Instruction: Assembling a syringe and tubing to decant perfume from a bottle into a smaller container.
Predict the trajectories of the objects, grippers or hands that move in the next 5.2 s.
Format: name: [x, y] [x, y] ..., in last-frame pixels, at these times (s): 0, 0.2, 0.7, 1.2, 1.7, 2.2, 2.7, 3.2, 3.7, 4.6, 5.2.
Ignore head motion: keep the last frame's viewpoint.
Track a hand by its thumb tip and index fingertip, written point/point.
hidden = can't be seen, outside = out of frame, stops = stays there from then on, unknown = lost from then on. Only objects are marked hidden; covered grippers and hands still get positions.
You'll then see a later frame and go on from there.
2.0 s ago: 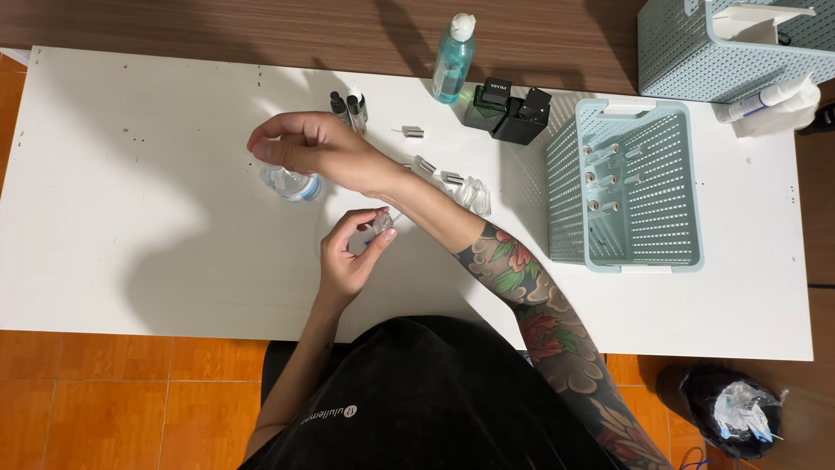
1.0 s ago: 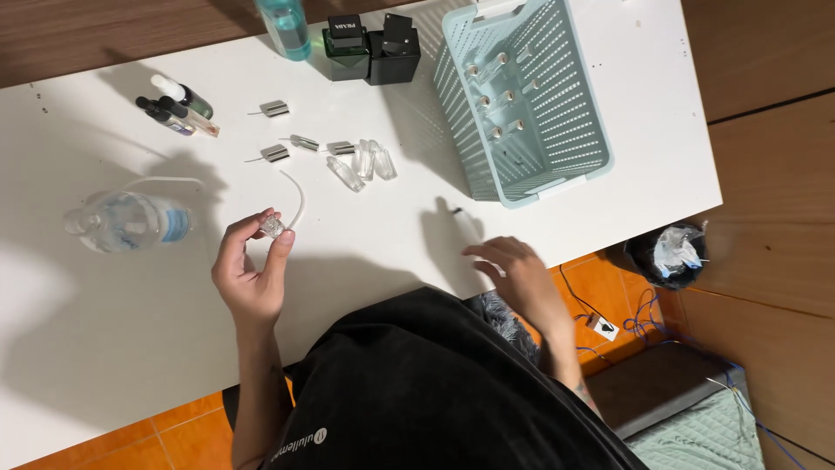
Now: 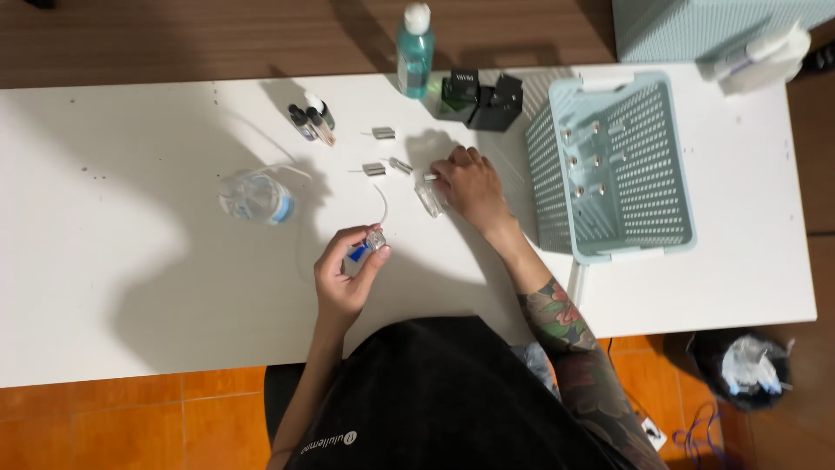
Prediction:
small clear glass vial: [374, 239] [373, 238] [398, 227] [412, 226] [415, 230] [422, 233] [426, 237] [431, 240] [499, 258] hidden hidden
silver spray cap: [433, 176] [434, 175] [461, 184] [438, 213] [429, 225] [432, 226] [438, 233] [446, 236] [509, 258] hidden hidden
left hand: [388, 250]/[376, 235] [387, 250]/[374, 236] [410, 237]/[398, 218] [424, 236]/[415, 217] [428, 237]/[423, 218] [434, 243]/[428, 222] [437, 247]/[431, 226] [443, 249]/[438, 230] [462, 272]/[440, 217] [375, 244]/[364, 221] [367, 240]/[364, 216]
right hand: [438, 181]/[435, 171] [440, 182]/[438, 172] [464, 195]/[466, 172] [448, 217]/[441, 198] [422, 236]/[422, 215] [434, 237]/[441, 222] [441, 238]/[440, 219] [438, 241]/[435, 230] [490, 268]/[495, 250] [629, 197]/[639, 209] [639, 199]/[646, 174]

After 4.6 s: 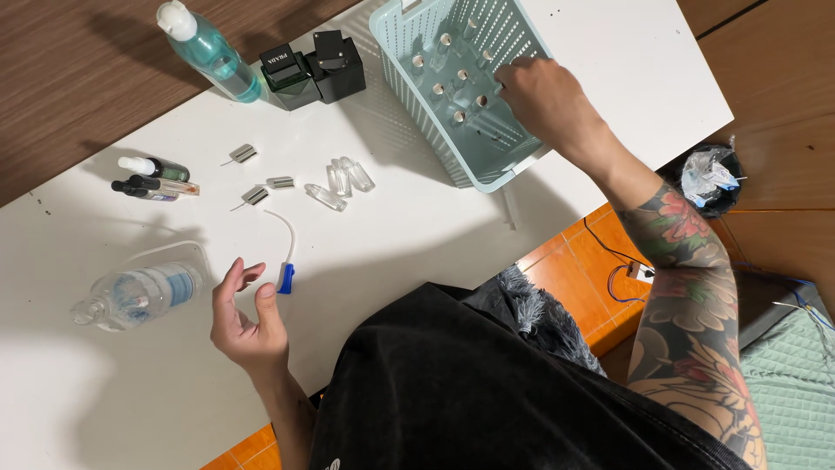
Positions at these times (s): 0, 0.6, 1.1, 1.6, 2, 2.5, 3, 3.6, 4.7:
clear plastic syringe: [505, 209] [505, 209] [505, 209] [504, 217] [506, 214] [532, 183] [627, 173] [409, 265] [367, 231]
short clear tube with blue adapter: [286, 277] [286, 277] [288, 271] [292, 257] [288, 257] [279, 278] [290, 289] [293, 262] [304, 261]
left hand: [263, 282]/[240, 265] [255, 282]/[236, 260] [288, 256]/[275, 252] [288, 255]/[283, 264] [284, 256]/[277, 265] [277, 280]/[279, 285] [274, 298]/[293, 286] [263, 305]/[282, 279] [291, 272]/[297, 268]
right hand: [507, 90]/[521, 98] [507, 92]/[501, 63] [497, 264]/[491, 257] [491, 210]/[501, 202] [492, 205]/[508, 202] [528, 179]/[524, 182] [622, 170]/[626, 137] [398, 275]/[380, 260] [351, 251]/[339, 231]

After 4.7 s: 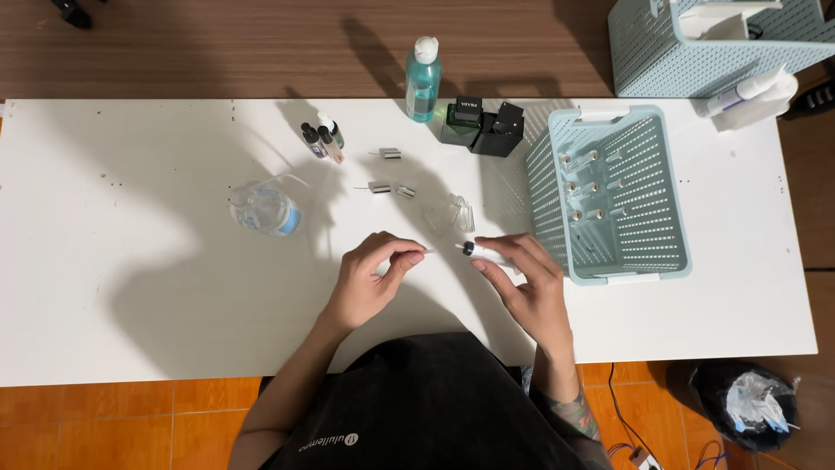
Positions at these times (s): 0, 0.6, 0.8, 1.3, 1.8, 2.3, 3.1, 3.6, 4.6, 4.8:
clear plastic syringe: [492, 256] [476, 249] [475, 249] [476, 251] [478, 256] [481, 259] [476, 271] [485, 277] [475, 286] [477, 288]
short clear tube with blue adapter: [407, 255] [424, 246] [427, 245] [429, 245] [431, 252] [431, 256] [430, 268] [438, 273] [430, 282] [431, 286]
left hand: [418, 253]/[424, 253] [422, 248]/[429, 245] [425, 248]/[431, 243] [425, 248]/[434, 241] [427, 254]/[437, 248] [431, 258]/[440, 252] [428, 270]/[439, 266] [438, 276]/[446, 268] [431, 285]/[436, 283] [432, 290]/[437, 290]
right hand: [473, 263]/[476, 243] [466, 254]/[465, 238] [467, 252]/[465, 237] [466, 254]/[461, 243] [466, 259]/[463, 247] [470, 262]/[464, 252] [464, 275]/[458, 269] [474, 280]/[470, 269] [462, 290]/[456, 281] [463, 292]/[457, 286]

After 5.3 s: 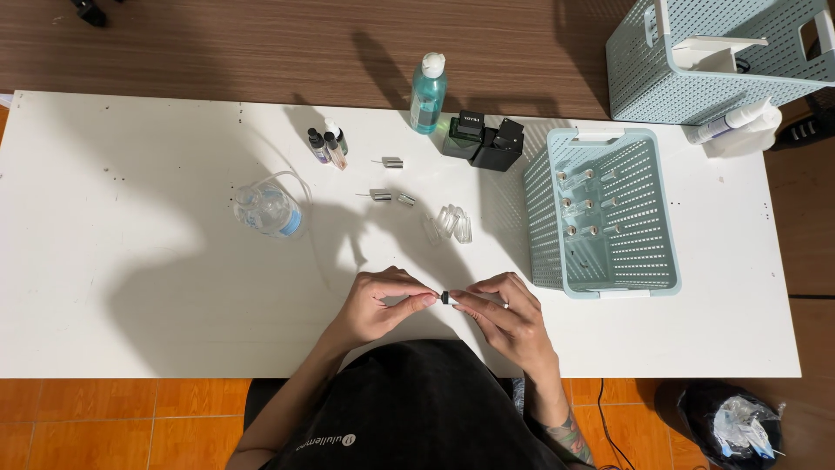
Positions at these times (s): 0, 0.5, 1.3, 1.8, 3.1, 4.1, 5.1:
clear plastic syringe: [472, 300] [471, 298] [477, 291] [502, 283] [511, 288] stops
short clear tube with blue adapter: [428, 296] [428, 295] [437, 285] [403, 264] [396, 266] [405, 271] [403, 269]
left hand: [429, 298]/[435, 299] [427, 296]/[438, 294] [437, 287]/[442, 281] [409, 272]/[409, 259] [396, 275]/[410, 259] [391, 280]/[394, 259] [398, 280]/[393, 257]
right hand: [459, 303]/[452, 299] [457, 302]/[453, 295] [463, 294]/[461, 284] [487, 287]/[491, 270] [496, 290]/[500, 275] stops

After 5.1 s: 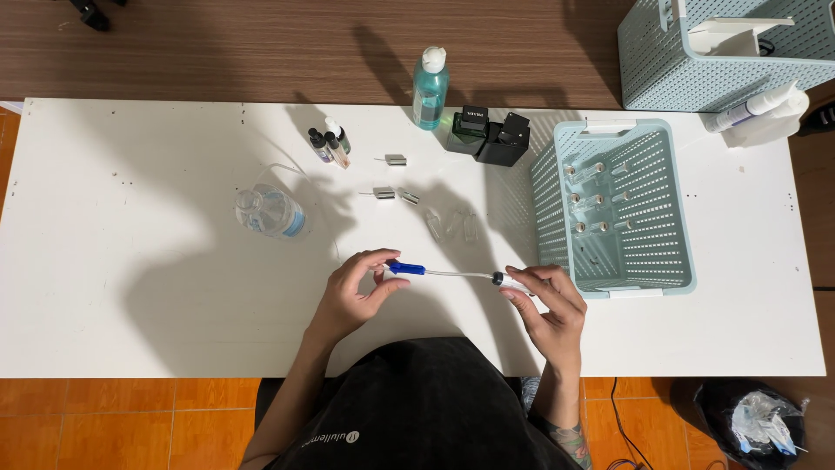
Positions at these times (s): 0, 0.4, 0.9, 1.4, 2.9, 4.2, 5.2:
clear plastic syringe: [519, 285] [517, 286] [514, 285] [510, 288] [507, 288] [505, 287] [447, 281]
short clear tube with blue adapter: [407, 269] [405, 265] [402, 265] [409, 266] [411, 268] [411, 267] [367, 259]
left hand: [402, 280]/[396, 257] [394, 274]/[392, 253] [398, 277]/[402, 253] [404, 280]/[407, 253] [376, 267]/[397, 250] [371, 265]/[393, 252] [434, 282]/[445, 267]
right hand: [506, 287]/[511, 273] [502, 289]/[506, 272] [499, 288]/[503, 271] [494, 290]/[498, 273] [492, 292]/[494, 274] [489, 291]/[492, 273] [457, 295]/[468, 255]

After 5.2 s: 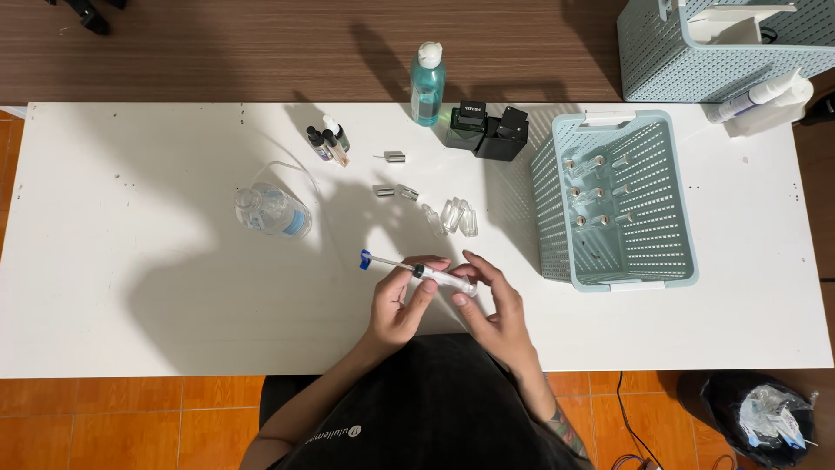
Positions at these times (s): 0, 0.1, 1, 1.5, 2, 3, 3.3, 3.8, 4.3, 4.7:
clear plastic syringe: [445, 279] [440, 277] [415, 281] [420, 279] [420, 284] [418, 281] [422, 280] [424, 277] stops
short clear tube with blue adapter: [365, 258] [356, 261] [345, 251] [350, 254] [335, 265] [341, 250] [348, 246] [353, 238] stops
left hand: [432, 280]/[443, 266] [425, 278]/[436, 264] [390, 271]/[422, 270] [396, 267]/[423, 257] [390, 267]/[415, 268] [381, 254]/[407, 255] [383, 247]/[409, 249] [383, 240]/[413, 243] [383, 236]/[412, 240] [382, 232]/[411, 238]
right hand: [455, 294]/[466, 254] [462, 292]/[463, 269] [437, 302]/[440, 308] [443, 297]/[445, 316] [438, 298]/[443, 322] [437, 300]/[437, 319] [443, 301]/[442, 320] [450, 303]/[449, 322] [453, 306]/[451, 324] [455, 310]/[455, 328]

